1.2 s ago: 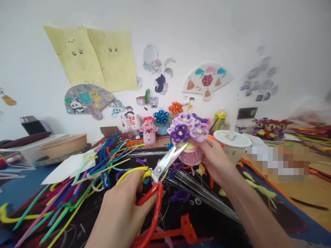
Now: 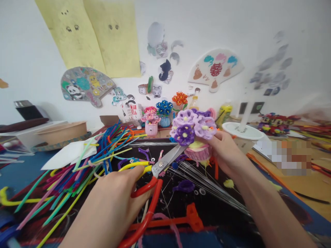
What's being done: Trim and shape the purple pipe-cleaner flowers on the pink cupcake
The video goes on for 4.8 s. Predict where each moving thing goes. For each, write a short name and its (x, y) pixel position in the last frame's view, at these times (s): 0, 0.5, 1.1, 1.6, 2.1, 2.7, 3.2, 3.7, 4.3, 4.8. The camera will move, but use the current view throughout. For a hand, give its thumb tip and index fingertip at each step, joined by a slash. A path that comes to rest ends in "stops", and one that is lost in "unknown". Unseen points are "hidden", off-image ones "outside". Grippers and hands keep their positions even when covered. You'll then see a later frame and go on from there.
left hand: (149, 185)/(146, 182) (148, 187)/(144, 192) (148, 185)/(143, 178) (151, 186)/(145, 182) (157, 186)/(147, 186) (154, 186)/(146, 178) (147, 185)/(142, 173) (144, 189)/(142, 177) (154, 182)/(146, 188) (149, 181)/(145, 174)
right hand: (193, 138)/(193, 135) (194, 136)/(193, 134) (195, 136)/(194, 140) (194, 135)/(195, 140) (196, 136)/(195, 139) (197, 135)/(194, 137) (194, 137)/(195, 140) (193, 137)/(192, 137) (191, 146)/(186, 131) (193, 140)/(187, 129)

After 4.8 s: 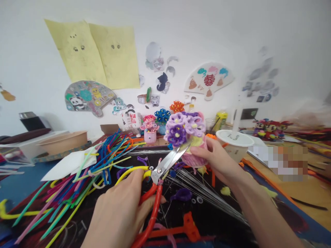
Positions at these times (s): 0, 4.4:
left hand: (148, 190)/(144, 182) (144, 191)/(145, 191)

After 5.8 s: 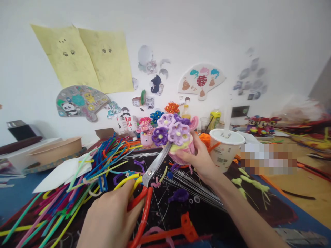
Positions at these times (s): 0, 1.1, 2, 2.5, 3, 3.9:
red and yellow handled scissors: (146, 180) (147, 184) (154, 180) (154, 180) (155, 185) (155, 185)
pink pipe-cleaner cupcake with purple flowers: (176, 137) (171, 142) (178, 144) stops
left hand: (138, 196)/(135, 197) (140, 196)/(134, 201) (145, 191)/(141, 199) (153, 189)/(144, 202) (149, 196)/(143, 215) (158, 194)/(144, 208)
right hand: (174, 153)/(179, 134) (172, 157)/(176, 138) (179, 148)/(175, 141) (180, 146)/(174, 142) (178, 148)/(179, 137) (179, 148)/(182, 134)

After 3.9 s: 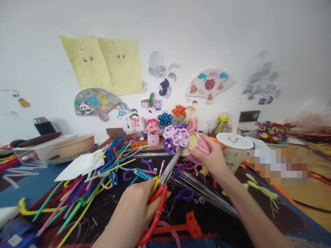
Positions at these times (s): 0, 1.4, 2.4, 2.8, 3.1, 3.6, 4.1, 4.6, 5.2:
pink pipe-cleaner cupcake with purple flowers: (185, 143) (186, 138) (184, 138) (185, 137) (183, 140) (183, 140) (188, 137) (186, 138) (188, 136)
left hand: (166, 190)/(152, 202) (167, 193)/(162, 193) (173, 189)/(158, 213) (167, 190)/(160, 200) (165, 188)/(155, 196) (165, 190)/(157, 196) (164, 188)/(156, 188) (159, 189)/(156, 190) (170, 192)/(157, 210)
right hand: (186, 149)/(190, 136) (189, 147)/(192, 133) (184, 152)/(192, 133) (186, 148)/(192, 133) (185, 150)/(189, 135) (186, 149)/(189, 135) (191, 146)/(190, 134) (190, 147)/(188, 138) (192, 143)/(186, 138)

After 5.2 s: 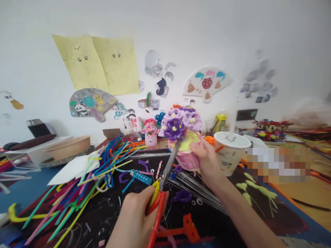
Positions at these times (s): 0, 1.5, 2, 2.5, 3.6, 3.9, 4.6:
red and yellow handled scissors: (161, 187) (165, 191) (168, 193) (171, 189) (173, 198) (174, 201) (174, 183)
pink pipe-cleaner cupcake with purple flowers: (184, 136) (186, 143) (187, 140) (187, 140) (193, 143) (195, 143) (185, 141)
left hand: (166, 195)/(152, 215) (171, 198)/(156, 221) (177, 200)/(160, 224) (177, 199)/(170, 235) unknown
right hand: (187, 143)/(182, 138) (183, 150)/(185, 144) (182, 148)/(188, 137) (184, 147)/(188, 138) unknown

